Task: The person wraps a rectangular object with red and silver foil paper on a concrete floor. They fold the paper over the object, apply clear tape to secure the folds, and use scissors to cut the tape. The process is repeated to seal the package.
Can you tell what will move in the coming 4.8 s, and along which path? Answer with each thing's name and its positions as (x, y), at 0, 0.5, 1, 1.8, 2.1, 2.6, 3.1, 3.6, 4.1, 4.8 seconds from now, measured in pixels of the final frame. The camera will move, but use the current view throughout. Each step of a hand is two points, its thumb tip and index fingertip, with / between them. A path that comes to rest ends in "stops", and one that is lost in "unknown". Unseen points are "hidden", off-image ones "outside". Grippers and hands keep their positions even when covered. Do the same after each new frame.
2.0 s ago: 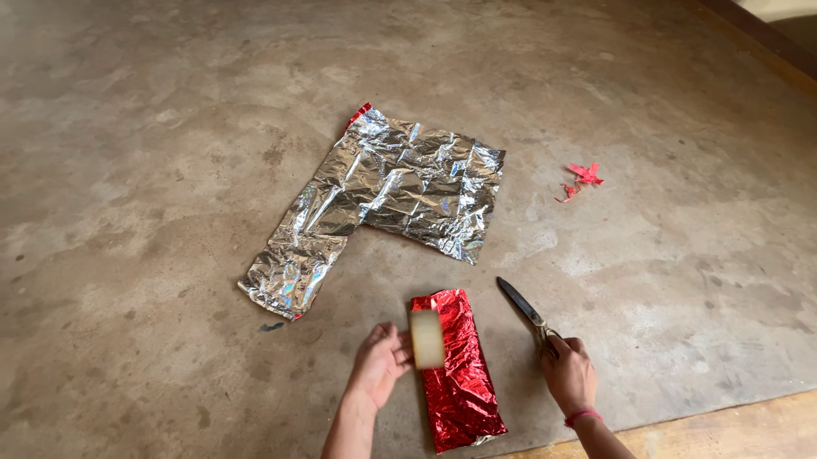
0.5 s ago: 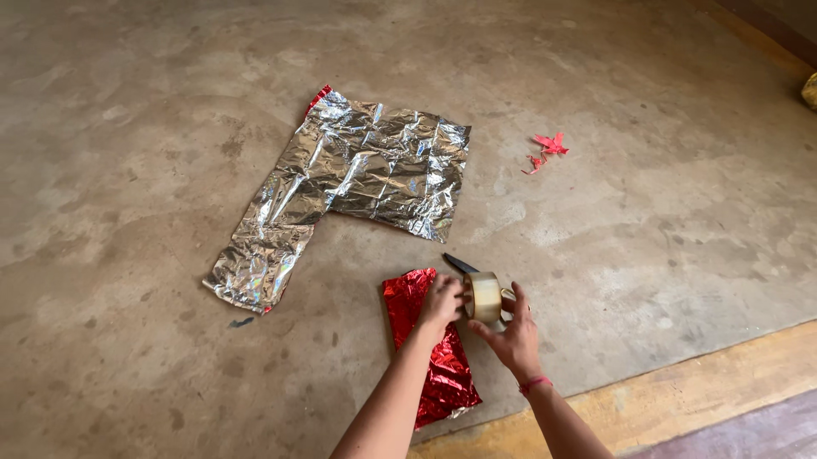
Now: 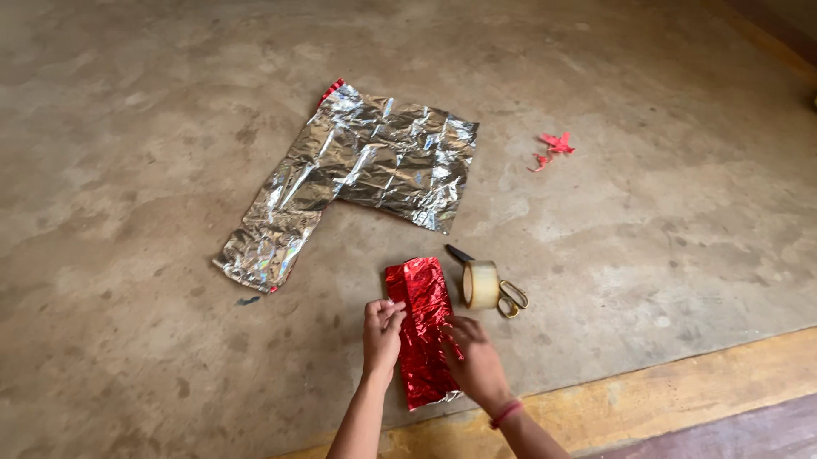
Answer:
left hand: (399, 310)/(393, 303) (423, 312)/(412, 292) (418, 321)/(392, 292) (402, 293)/(407, 282) (405, 302)/(407, 282) (409, 305)/(403, 281) stops
right hand: (445, 344)/(442, 328) (426, 349)/(425, 334) (428, 321)/(424, 288) (422, 334)/(427, 278) (428, 317)/(430, 271) (432, 316)/(419, 281) (424, 325)/(411, 293) (425, 325)/(411, 296) (430, 323)/(416, 273) (430, 321)/(413, 279)

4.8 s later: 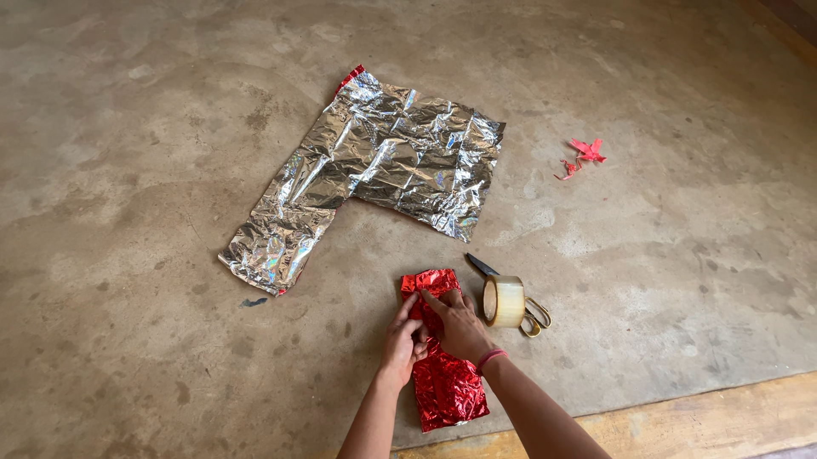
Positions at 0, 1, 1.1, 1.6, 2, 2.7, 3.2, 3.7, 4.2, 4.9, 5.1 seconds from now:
left hand: (418, 324)/(415, 296) (393, 307)/(394, 293) (400, 300)/(395, 304) (403, 295)/(402, 305) (411, 309)/(415, 293) (409, 315)/(397, 287) (409, 317)/(395, 285) (425, 332)/(424, 300) (445, 357)/(430, 330) (501, 300)/(501, 272) (499, 299)/(502, 276)
right hand: (439, 337)/(424, 291) (445, 335)/(424, 294) (446, 336)/(425, 295) (442, 338)/(421, 296) (440, 338)/(422, 297) (442, 340)/(430, 289) (438, 338)/(442, 277) (426, 412)/(436, 370) (515, 314)/(543, 286) (519, 292)/(520, 277) (518, 290)/(519, 280)

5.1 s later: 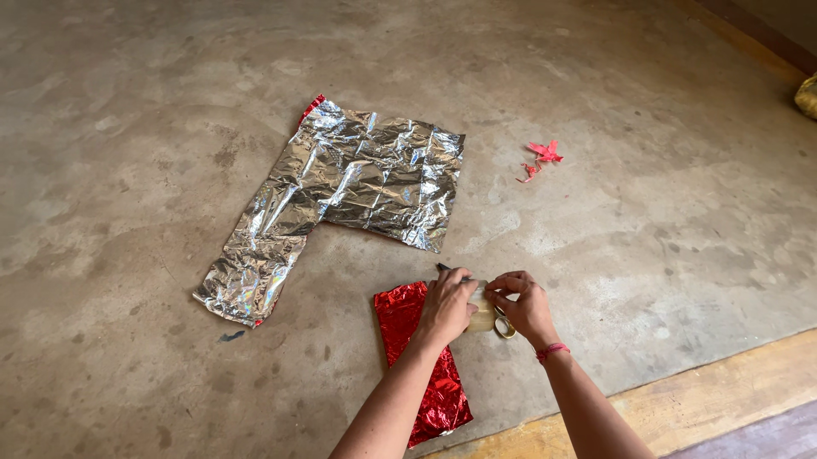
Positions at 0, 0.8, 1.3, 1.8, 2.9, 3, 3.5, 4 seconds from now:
roll of clear tape: (480, 310) (465, 314) (463, 317) (466, 323) (465, 319) (464, 317) (464, 322) (467, 327)
scissors with brass handles: (499, 316) (499, 316) (499, 316) (506, 287) (520, 258) (520, 257) (516, 261) (553, 287)
left hand: (473, 307)/(473, 284) (460, 290)/(460, 292) (455, 291)/(459, 295) (461, 295)/(462, 294) (465, 296)/(460, 291) (465, 286)/(461, 282) (467, 302)/(465, 299) (467, 298)/(465, 299)
right hand: (489, 295)/(489, 285) (462, 325)/(481, 271) (463, 332)/(483, 267) (505, 324)/(510, 316) (479, 318)/(491, 308) (479, 318)/(492, 308) (479, 323)/(491, 312) (548, 338)/(556, 330)

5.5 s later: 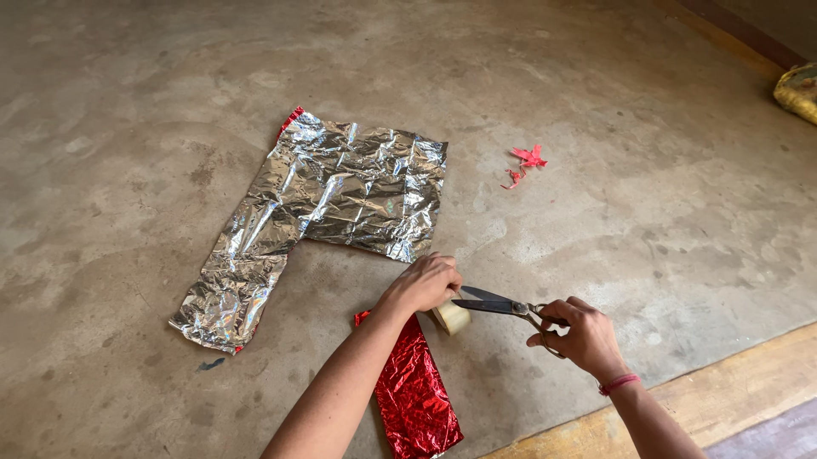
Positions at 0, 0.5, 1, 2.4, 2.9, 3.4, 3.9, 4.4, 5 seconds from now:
roll of clear tape: (449, 315) (443, 321) (451, 318) (455, 306) (454, 297) stops
left hand: (448, 293)/(451, 293) (451, 292)/(451, 293) (453, 293)/(453, 294) (413, 288)/(431, 296) (344, 340)/(387, 330) (333, 381)/(383, 355) (345, 399)/(393, 371) (366, 389)/(366, 389) (389, 386)/(372, 393)
right hand: (531, 341)/(545, 320) (521, 338)/(533, 319) (519, 339)/(531, 321) (518, 345)/(527, 331) (462, 323)/(484, 293) (465, 323)/(486, 299) (405, 375)/(415, 353) (421, 367)/(429, 342) (406, 398)/(414, 335)

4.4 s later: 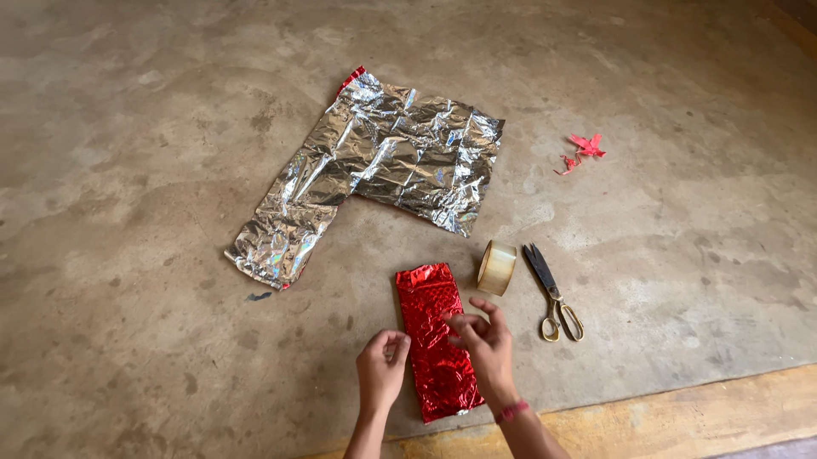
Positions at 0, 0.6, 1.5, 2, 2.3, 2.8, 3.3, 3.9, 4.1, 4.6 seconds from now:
left hand: (407, 338)/(407, 339) (427, 340)/(410, 345) (436, 354)/(409, 347) (439, 354)/(410, 349) (439, 355)/(410, 349) (437, 355)/(410, 349) (424, 333)/(407, 352) (426, 335)/(412, 352) (416, 326)/(411, 350) (409, 323)/(405, 350)
right hand: (464, 324)/(473, 303) (447, 350)/(463, 293) (444, 325)/(443, 309) (440, 324)/(437, 310) (433, 335)/(436, 311) (436, 333)/(456, 306) (430, 335)/(455, 319) (436, 336)/(459, 320) (446, 330)/(458, 313) (461, 334)/(476, 326)

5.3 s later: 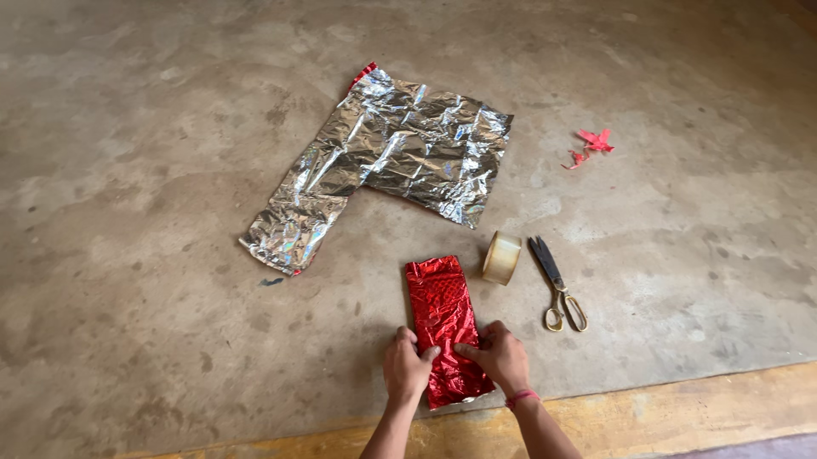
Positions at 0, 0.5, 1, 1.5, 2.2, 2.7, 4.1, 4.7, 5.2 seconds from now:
roll of clear tape: (500, 258) (500, 255) (496, 276) (495, 278) (494, 277) (497, 284) (497, 283) (495, 280) (496, 276)
scissors with brass handles: (558, 286) (558, 286) (558, 286) (558, 286) (558, 286) (563, 281) (559, 274) (547, 271) (545, 269)
red foil-wrapped package: (448, 331) (442, 315) (451, 314) stops
left hand: (436, 345)/(414, 338) (439, 310)/(421, 301) (464, 284)/(462, 264) (489, 262)/(493, 250) (482, 246)/(483, 261) (492, 258)/(493, 263) stops
right hand: (455, 347)/(485, 337) (512, 263)/(521, 264) (492, 301)/(491, 288) (491, 301)/(491, 287) (491, 295)/(489, 282) (570, 302)/(580, 300) (580, 305)/(593, 285) (568, 297)/(579, 280) (568, 294)/(578, 282)

